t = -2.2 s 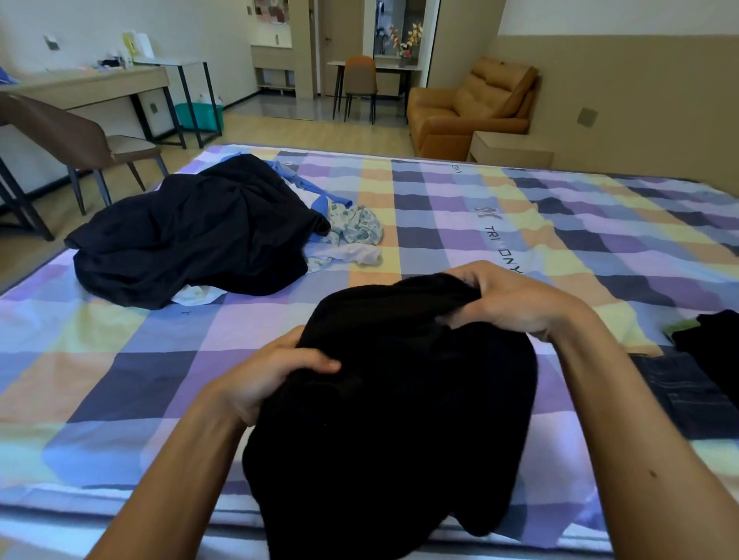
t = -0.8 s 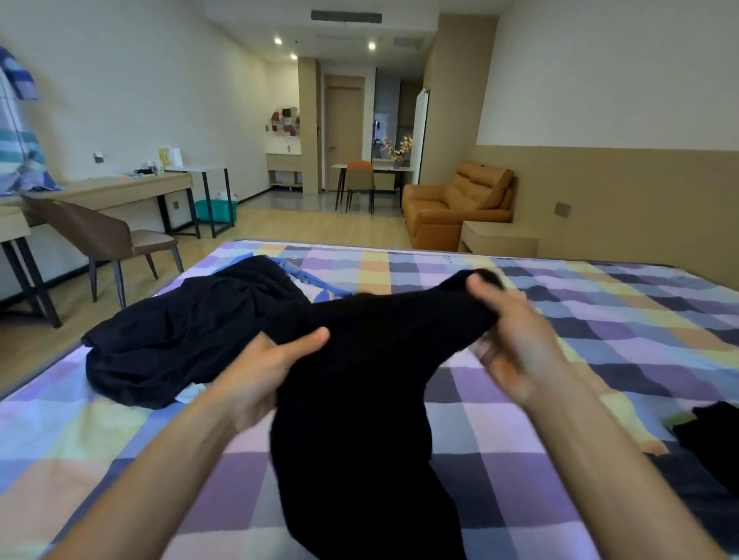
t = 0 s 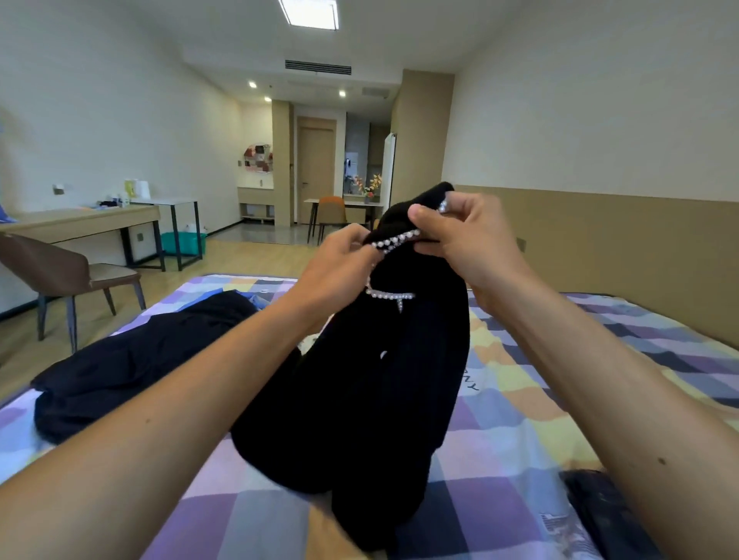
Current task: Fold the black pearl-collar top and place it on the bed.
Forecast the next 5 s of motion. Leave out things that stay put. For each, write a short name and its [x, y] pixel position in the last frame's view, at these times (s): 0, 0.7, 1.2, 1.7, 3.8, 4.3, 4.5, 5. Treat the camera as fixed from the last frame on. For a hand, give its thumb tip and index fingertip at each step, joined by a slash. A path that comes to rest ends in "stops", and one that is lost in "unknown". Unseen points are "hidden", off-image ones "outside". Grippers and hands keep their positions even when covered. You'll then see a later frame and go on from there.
black pearl-collar top: [381, 375] [337, 399] [337, 411] [291, 452] [382, 287] [369, 399] [365, 425] [360, 469]
left hand: [379, 253]/[377, 255] [244, 261]/[263, 248] [289, 254]/[293, 273] [324, 254]/[329, 299] unknown
right hand: [408, 209]/[408, 219] [466, 319]/[448, 322] [408, 332]/[424, 315] [292, 374]/[313, 392] [528, 111]/[540, 113] unknown

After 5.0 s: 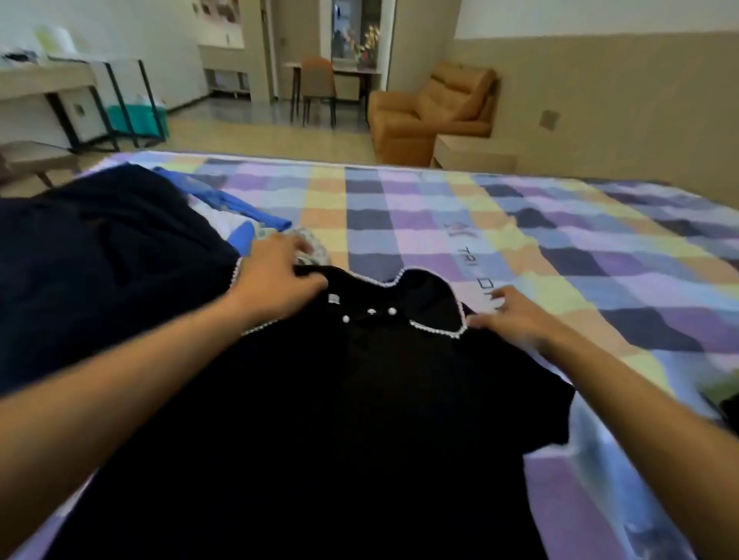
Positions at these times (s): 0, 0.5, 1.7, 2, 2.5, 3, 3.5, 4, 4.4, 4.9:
black pearl-collar top: [341, 427] [382, 431] [341, 463] [341, 463] [341, 463] [305, 465] [330, 447] [344, 433] [349, 425] [339, 440]
left hand: [328, 279]/[310, 259] [391, 342]/[383, 328] [475, 452]/[451, 386] [363, 457]/[348, 379] [123, 350]/[57, 315] [54, 275]/[38, 290] [280, 398]/[284, 346] [275, 326]/[265, 246] [270, 296]/[268, 282] [223, 240]/[237, 217]
right hand: [462, 322]/[487, 304] [570, 347]/[564, 329] [471, 307]/[481, 248] [432, 372]/[434, 337] [241, 355]/[269, 308] [215, 390]/[249, 342] [384, 357]/[399, 321] [465, 346]/[444, 268] [446, 323]/[433, 307] [481, 266]/[477, 250]

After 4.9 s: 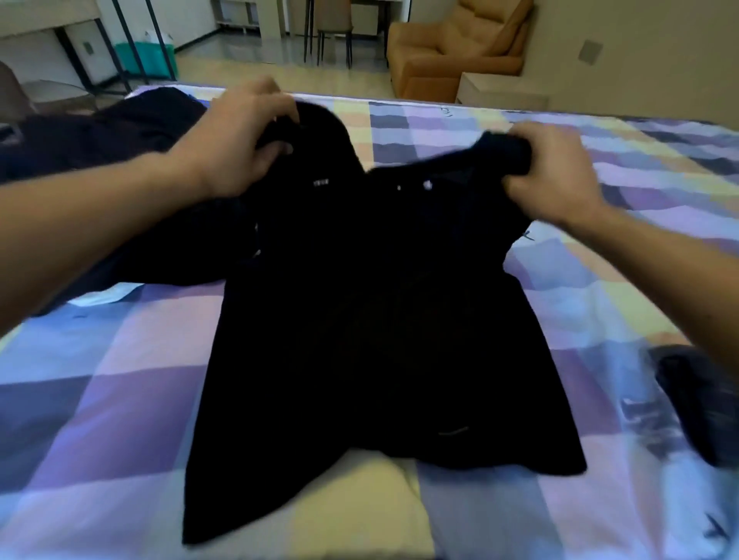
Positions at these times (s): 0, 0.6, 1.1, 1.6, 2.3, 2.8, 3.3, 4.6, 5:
black pearl-collar top: [381, 318] [376, 367] [382, 382] [388, 381] [393, 407] [388, 384] [398, 404] [395, 393] [392, 370]
left hand: [275, 148]/[287, 126] [298, 504]/[285, 465] [176, 448]/[190, 462] [255, 439]/[246, 438] [229, 415]/[235, 387] [313, 408]/[312, 382] [270, 368]/[281, 347] [292, 268]/[257, 253] [212, 290]/[215, 272]
right hand: [512, 177]/[510, 161] [481, 458]/[503, 436] [567, 425]/[561, 407] [551, 435]/[550, 416] [541, 414]/[547, 335] [449, 404]/[446, 399] [520, 335]/[549, 381] [481, 294]/[505, 265] [520, 275]/[538, 264]

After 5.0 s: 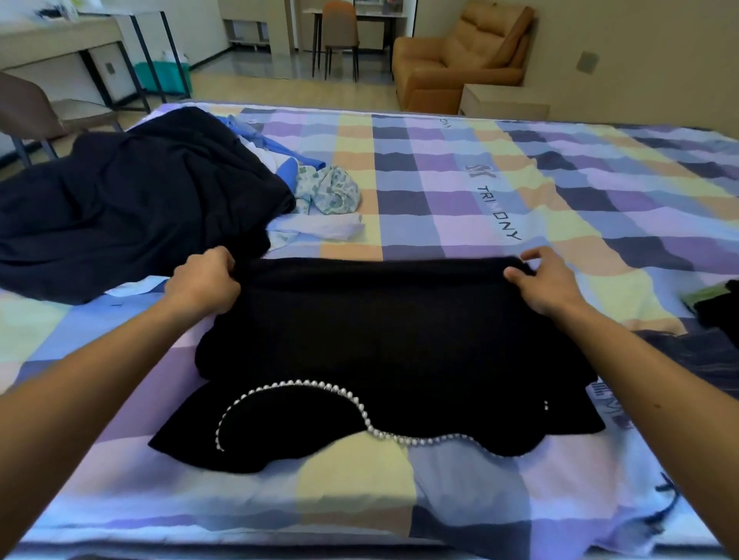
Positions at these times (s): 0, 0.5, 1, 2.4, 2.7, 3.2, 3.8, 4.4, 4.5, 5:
black pearl-collar top: [387, 352] [396, 358] [320, 350] [278, 361] [282, 370] [547, 336] outside outside stops
left hand: [229, 282]/[231, 267] [356, 376]/[342, 304] [268, 296]/[300, 298] [248, 332]/[215, 301] [266, 350]/[244, 290] [492, 313]/[456, 217] outside outside outside outside
right hand: [504, 268]/[521, 259] [498, 338]/[540, 282] [345, 208]/[386, 125] [322, 356]/[347, 312] [320, 373]/[341, 310] [547, 330]/[550, 233] outside outside outside outside

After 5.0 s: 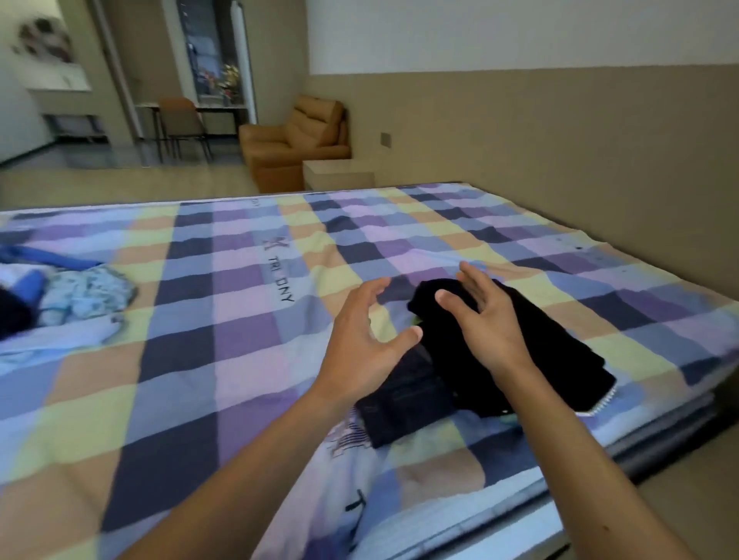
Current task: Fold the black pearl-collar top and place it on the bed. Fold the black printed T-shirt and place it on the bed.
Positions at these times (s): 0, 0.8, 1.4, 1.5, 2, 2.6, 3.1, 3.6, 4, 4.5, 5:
black printed T-shirt: [14, 312] [14, 312] outside outside outside outside outside outside outside outside outside
left hand: [417, 328]/[391, 281] outside outside outside outside outside outside outside outside outside outside
right hand: [439, 293]/[459, 264] outside outside outside outside [155, 382]/[172, 374] outside outside outside outside [93, 428]/[96, 409]

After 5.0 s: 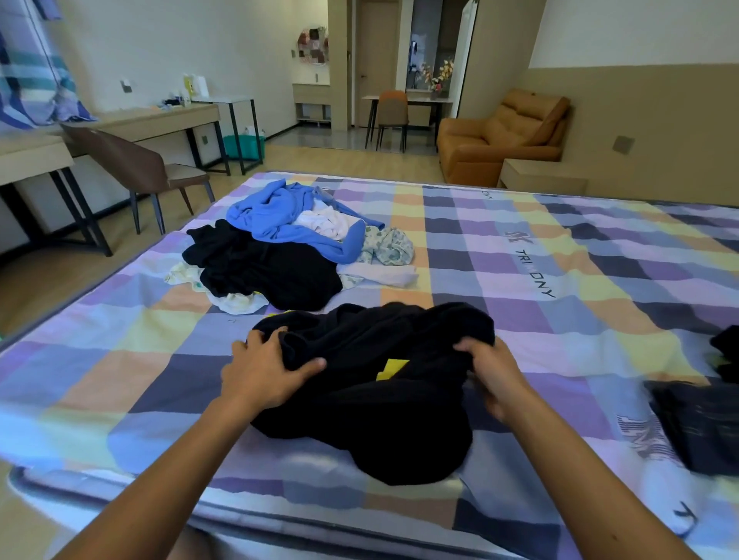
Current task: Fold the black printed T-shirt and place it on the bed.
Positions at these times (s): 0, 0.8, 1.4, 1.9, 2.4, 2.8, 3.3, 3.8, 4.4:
black printed T-shirt: [381, 387] [375, 321] [455, 264] [430, 365] [420, 355] [453, 332] [461, 295] [448, 229] [432, 216]
right hand: [455, 348]/[450, 335] [450, 317]/[441, 307] [569, 185]/[565, 177] [498, 370]/[484, 364] [504, 338]/[504, 306] [506, 326]/[513, 292] [632, 272]/[631, 239] [655, 99]/[654, 104] [619, 203]/[579, 200]

